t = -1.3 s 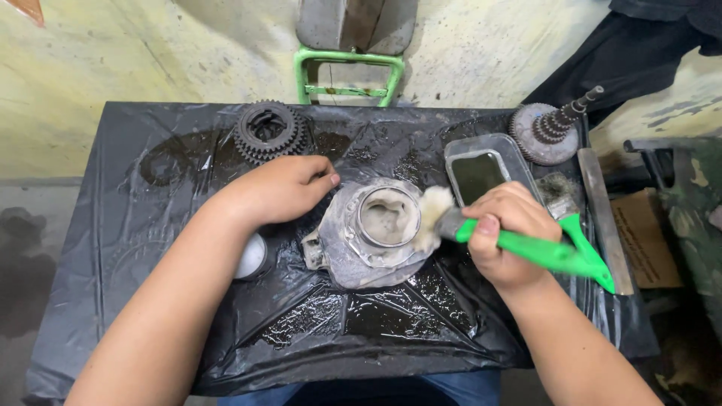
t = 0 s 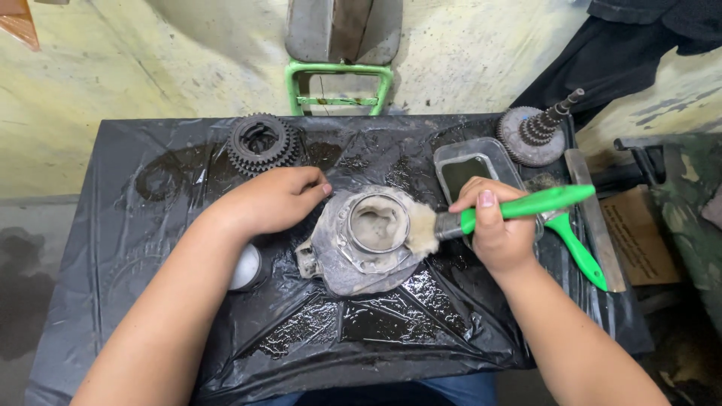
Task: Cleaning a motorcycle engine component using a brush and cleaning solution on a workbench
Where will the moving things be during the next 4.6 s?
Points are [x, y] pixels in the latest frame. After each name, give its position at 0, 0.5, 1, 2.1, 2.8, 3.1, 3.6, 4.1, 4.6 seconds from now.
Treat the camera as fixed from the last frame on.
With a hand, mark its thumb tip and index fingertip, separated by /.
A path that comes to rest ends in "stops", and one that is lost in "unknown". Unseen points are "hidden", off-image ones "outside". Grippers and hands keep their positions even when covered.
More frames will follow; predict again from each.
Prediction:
green-handled paintbrush with soapy pale bristles: [502, 212] [497, 221] [492, 222] [486, 224] [495, 228] [497, 223] [497, 240] [490, 254] [462, 164]
left hand: [326, 188]/[325, 197] [326, 188]/[327, 196] [327, 189]/[326, 197] [328, 193]/[327, 199] [327, 188]/[321, 199] [329, 191]/[315, 203] [329, 189]/[314, 203] [329, 191]/[316, 204] [299, 138]/[302, 153]
right hand: [485, 190]/[455, 212] [475, 194]/[447, 203] [467, 198]/[444, 204] [472, 206]/[449, 235] [470, 204]/[448, 217] [473, 200]/[447, 211] [468, 214]/[449, 227] [465, 238]/[441, 244] [435, 147]/[414, 171]

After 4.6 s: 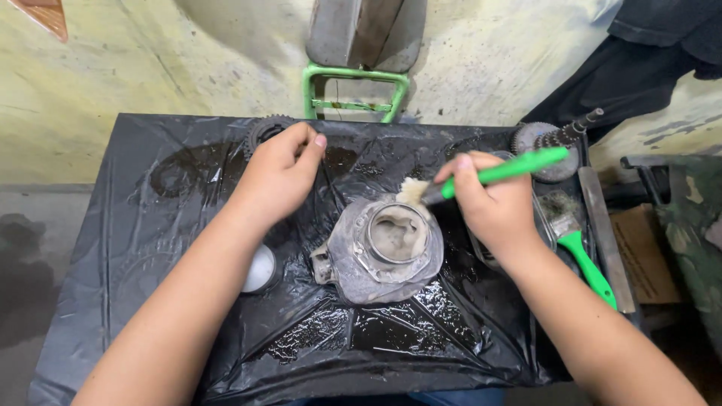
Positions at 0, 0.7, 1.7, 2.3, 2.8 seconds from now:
green-handled paintbrush with soapy pale bristles: [485, 177] [328, 180] [359, 144] [335, 215] [332, 259]
left hand: [319, 142]/[321, 156] [302, 125]/[311, 138] [306, 128]/[314, 143] [310, 129]/[314, 144] [315, 133]/[308, 152]
right hand: [459, 159]/[435, 181] [305, 175]/[351, 194] [341, 144]/[384, 167] [312, 224]/[334, 223] [306, 263]/[331, 265]

